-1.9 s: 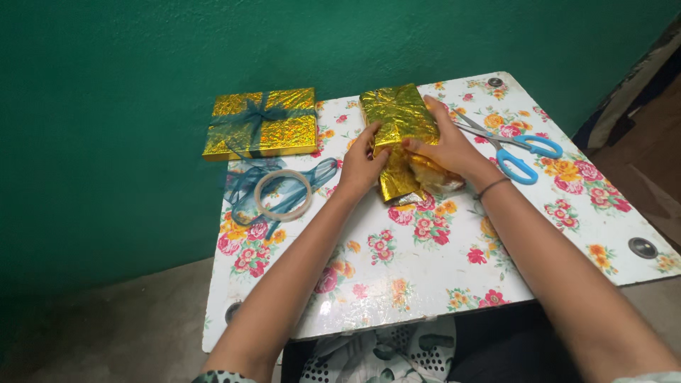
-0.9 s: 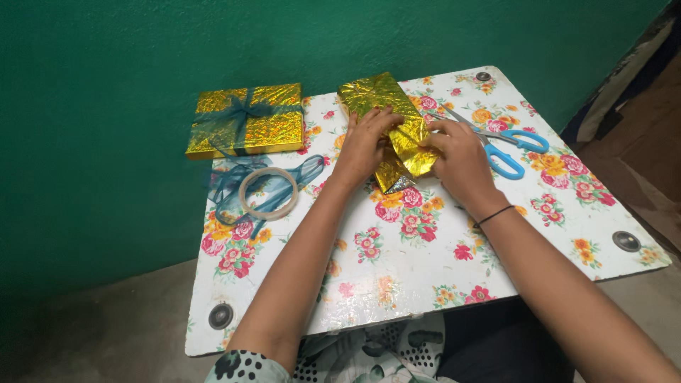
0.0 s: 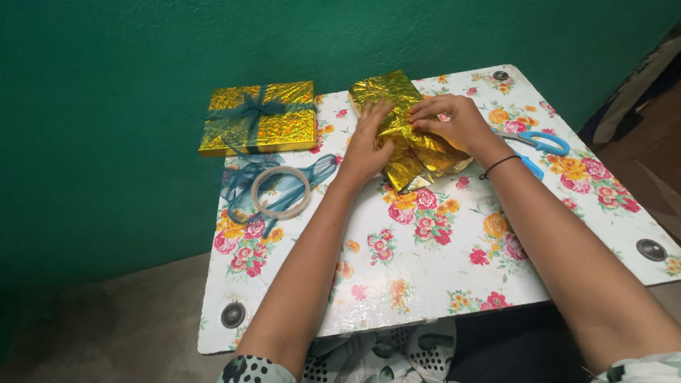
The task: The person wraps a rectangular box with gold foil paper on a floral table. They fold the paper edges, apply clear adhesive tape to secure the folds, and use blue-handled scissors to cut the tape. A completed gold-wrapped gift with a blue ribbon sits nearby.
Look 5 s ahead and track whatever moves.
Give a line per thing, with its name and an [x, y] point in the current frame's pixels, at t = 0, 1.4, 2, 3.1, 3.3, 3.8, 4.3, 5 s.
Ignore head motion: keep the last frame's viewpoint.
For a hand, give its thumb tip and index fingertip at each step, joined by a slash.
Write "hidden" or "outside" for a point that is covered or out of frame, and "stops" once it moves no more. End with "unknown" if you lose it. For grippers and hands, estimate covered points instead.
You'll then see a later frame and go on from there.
box partly wrapped in gold foil: [400, 123] [395, 119] [388, 114] stops
roll of clear tape: [281, 193] [274, 184] [342, 142] [339, 134] [341, 133] [353, 134] [357, 138] [358, 141]
left hand: [389, 142]/[392, 103] [258, 159]/[268, 152] [334, 117]/[335, 105] [321, 125]/[318, 108] [323, 133]/[319, 117] [339, 150]/[339, 137] [346, 158]/[345, 136] [342, 127]/[346, 107]
right hand: [416, 128]/[412, 119] [413, 119]/[415, 92] [383, 135]/[364, 112] [373, 144]/[361, 117] [369, 152]/[361, 112] [361, 173]/[365, 95] [367, 159]/[367, 101] [387, 125]/[376, 111]

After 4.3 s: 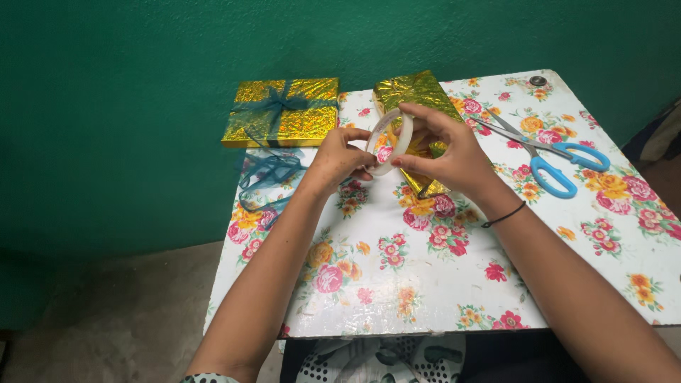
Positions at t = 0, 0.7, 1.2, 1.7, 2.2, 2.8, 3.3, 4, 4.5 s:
roll of clear tape: [388, 141] [389, 146] [391, 136] [398, 114] [407, 109] [405, 125] [415, 153] [409, 163] [409, 158]
left hand: [375, 161]/[376, 139] [374, 130]/[380, 109] [371, 121]/[367, 105] [386, 140]/[387, 127] [403, 142]/[376, 95] [409, 148]/[405, 153] [396, 165]/[410, 153] [384, 165]/[409, 168] [382, 166]/[411, 166]
right hand: [397, 165]/[402, 105] [421, 131]/[411, 116] [422, 128]/[411, 124] [434, 118]/[424, 111] [443, 115]/[438, 97] [428, 127]/[422, 99] [434, 155]/[427, 147] [433, 142]/[426, 151] [439, 129]/[430, 142]

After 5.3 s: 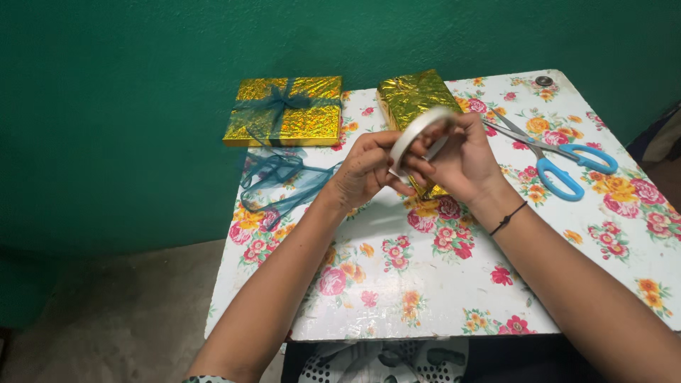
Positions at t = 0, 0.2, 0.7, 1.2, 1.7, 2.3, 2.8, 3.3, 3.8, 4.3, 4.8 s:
roll of clear tape: [422, 139] [426, 126] [419, 115] [400, 143] [385, 146] [387, 152] [388, 153] [386, 157] stops
left hand: [389, 159]/[421, 148] [393, 151]/[418, 141] [396, 153]/[395, 127] [380, 130]/[385, 108] [362, 127]/[370, 111] [364, 138]/[374, 136] [380, 141]/[383, 107] [368, 135]/[373, 123] [364, 135]/[371, 122] [365, 139]/[372, 121] [368, 140]/[374, 125]
right hand: [459, 111]/[440, 133] [462, 108]/[448, 127] [463, 113]/[454, 127] [432, 139]/[415, 143] [417, 150]/[400, 145] [411, 140]/[394, 145] [414, 152]/[403, 154] [412, 155]/[391, 146] [413, 157]/[391, 144] [415, 156]/[393, 150] [412, 143]/[394, 149]

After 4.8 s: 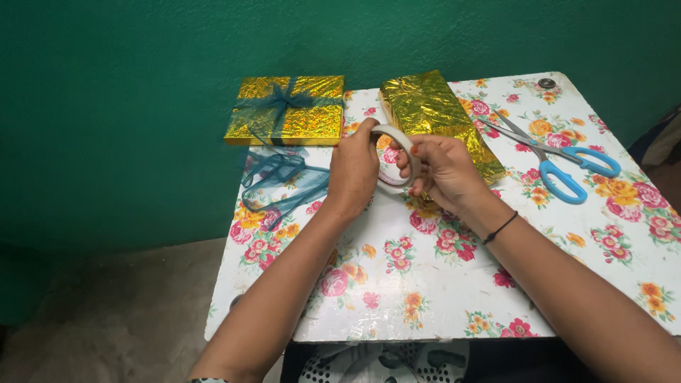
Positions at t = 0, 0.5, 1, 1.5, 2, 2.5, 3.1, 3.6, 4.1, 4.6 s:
roll of clear tape: [390, 159] [381, 173] [379, 186] [378, 187] [380, 185] [380, 183] [384, 182] [380, 170] [377, 181] [376, 182]
left hand: [370, 140]/[377, 125] [390, 156]/[397, 156] [395, 170]/[401, 166] [395, 170]/[401, 163] [394, 164]/[401, 157] [395, 163]/[401, 162] [400, 165]/[411, 165] [389, 145]/[397, 140] [394, 161]/[400, 153] [392, 162]/[399, 151]
right hand: [415, 143]/[397, 149] [411, 163]/[406, 141] [415, 184]/[401, 177] [413, 187]/[403, 180] [416, 174]/[402, 171] [416, 181]/[400, 172] [424, 166]/[402, 152] [409, 168]/[401, 146] [411, 180]/[405, 168] [413, 181]/[408, 174]

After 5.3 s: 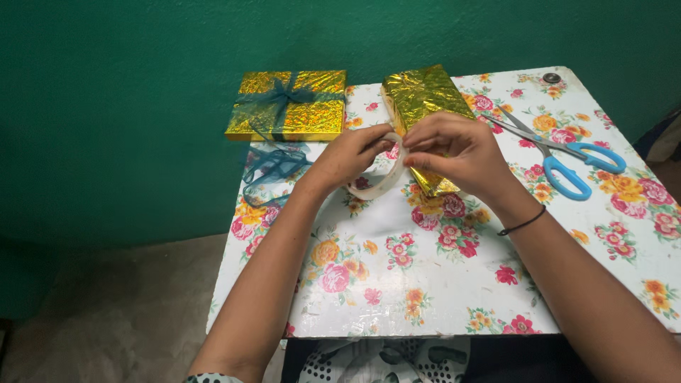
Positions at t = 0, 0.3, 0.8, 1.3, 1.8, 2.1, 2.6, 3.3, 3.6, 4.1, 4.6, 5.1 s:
roll of clear tape: [376, 167] [375, 163] [381, 168] [382, 177] [350, 190] [322, 198] [325, 203] stops
left hand: [391, 144]/[396, 137] [386, 141]/[388, 135] [388, 150]/[396, 139] [396, 157]/[403, 154] [363, 164]/[363, 161] [312, 183]/[325, 160] [450, 131]/[446, 98] [436, 143]/[446, 98] stops
right hand: [411, 159]/[407, 146] [411, 156]/[410, 150] [416, 148]/[423, 142] [425, 147]/[419, 139] [476, 94]/[465, 90] [491, 110]/[481, 103] [453, 132]/[459, 122] [452, 140]/[461, 112] [461, 139]/[486, 115] [464, 150]/[479, 125] [497, 154]/[518, 161] [470, 151]/[484, 150]

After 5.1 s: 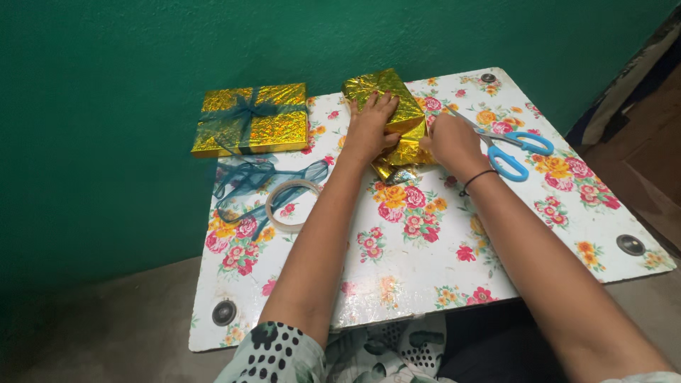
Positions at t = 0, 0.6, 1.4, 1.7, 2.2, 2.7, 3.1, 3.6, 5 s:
box partly wrapped in gold foil: [387, 117] [392, 118] [394, 113] [394, 114] [396, 112] [393, 112] [390, 111] [391, 108] [383, 103]
left hand: [395, 139]/[397, 98] [396, 140]/[399, 100] [391, 126]/[354, 78] [358, 140]/[356, 142] [371, 138]/[354, 139] [367, 162]/[363, 157] [379, 117]/[375, 107] [388, 124]/[394, 102] [390, 121]/[388, 96]
right hand: [424, 144]/[436, 142] [440, 180]/[453, 184] [393, 128]/[396, 115] [389, 125]/[395, 111] [391, 124]/[394, 109] [390, 125]/[394, 110] [391, 125]/[394, 110] [392, 130]/[398, 109] [398, 136]/[405, 128]

